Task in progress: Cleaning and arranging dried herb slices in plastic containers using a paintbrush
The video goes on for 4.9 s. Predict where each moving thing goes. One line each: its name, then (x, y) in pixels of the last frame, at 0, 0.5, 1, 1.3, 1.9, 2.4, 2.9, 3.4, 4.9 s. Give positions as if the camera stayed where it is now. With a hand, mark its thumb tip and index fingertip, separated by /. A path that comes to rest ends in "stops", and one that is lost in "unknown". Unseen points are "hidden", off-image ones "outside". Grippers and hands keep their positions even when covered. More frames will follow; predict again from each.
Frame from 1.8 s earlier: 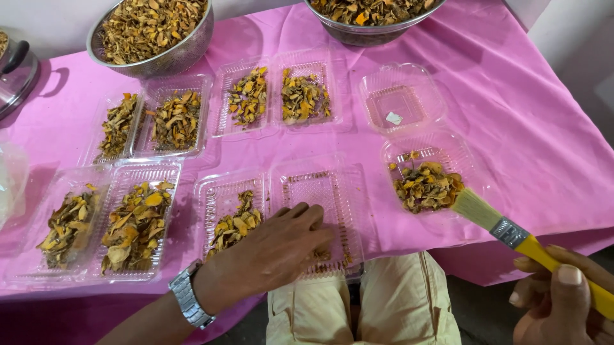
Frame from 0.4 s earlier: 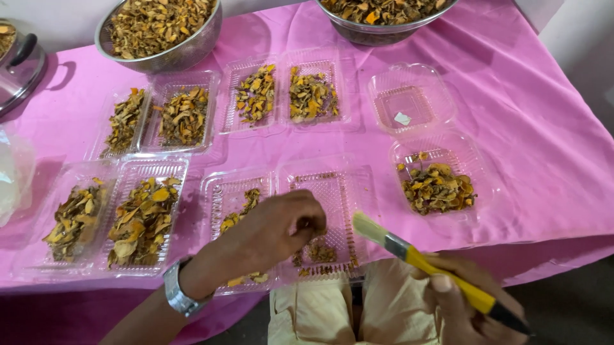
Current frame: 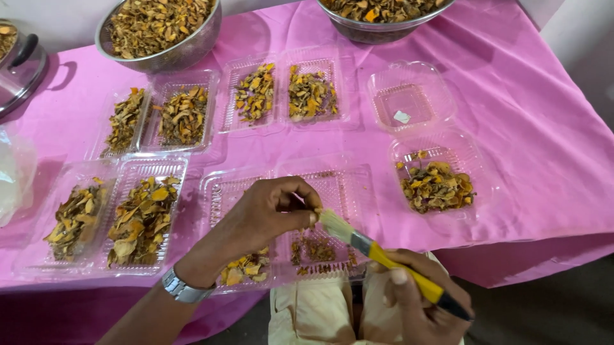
yellow-handled paintbrush: (389, 260) (438, 262) (593, 271) (591, 270) (453, 264) (306, 247) (336, 241) (296, 252) (318, 250)
pinch of dried herb crumbs: (315, 216) (341, 198) (461, 162) (457, 166) hidden hidden hidden hidden hidden
left hand: (317, 220)/(320, 212) (346, 201)/(347, 193) (438, 161)/(448, 167) (448, 163)/(450, 165) (302, 267)/(295, 255) (280, 291)/(276, 275) (264, 291)/(270, 277) (268, 285)/(276, 282) (265, 298)/(275, 280)
right hand: (396, 268)/(389, 254) (449, 265)/(433, 259) outside outside/(609, 271) (474, 277)/(452, 265) (297, 261)/(287, 251) (327, 254)/(318, 248) (292, 262)/(281, 258) (304, 259)/(314, 269)

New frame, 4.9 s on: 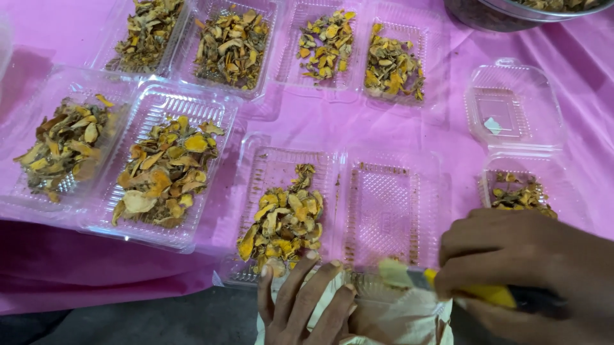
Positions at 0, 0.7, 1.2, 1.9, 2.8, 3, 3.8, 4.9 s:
yellow-handled paintbrush: (462, 289) (560, 267) outside outside outside outside (546, 334) outside
pinch of dried herb crumbs: hidden (403, 275) (403, 275) (410, 271) (406, 278) (391, 253) (400, 227) (530, 177)
left hand: (355, 322)/(351, 292) (393, 292)/(405, 273) (394, 293)/(465, 295) (402, 289)/(437, 295) (424, 280)/(423, 275) (413, 261)/(420, 262) (435, 233)/(436, 230) (529, 177)/(535, 188)
right hand: (452, 301)/(438, 305) (554, 284)/(515, 272) outside outside outside outside (542, 344)/(528, 314) outside

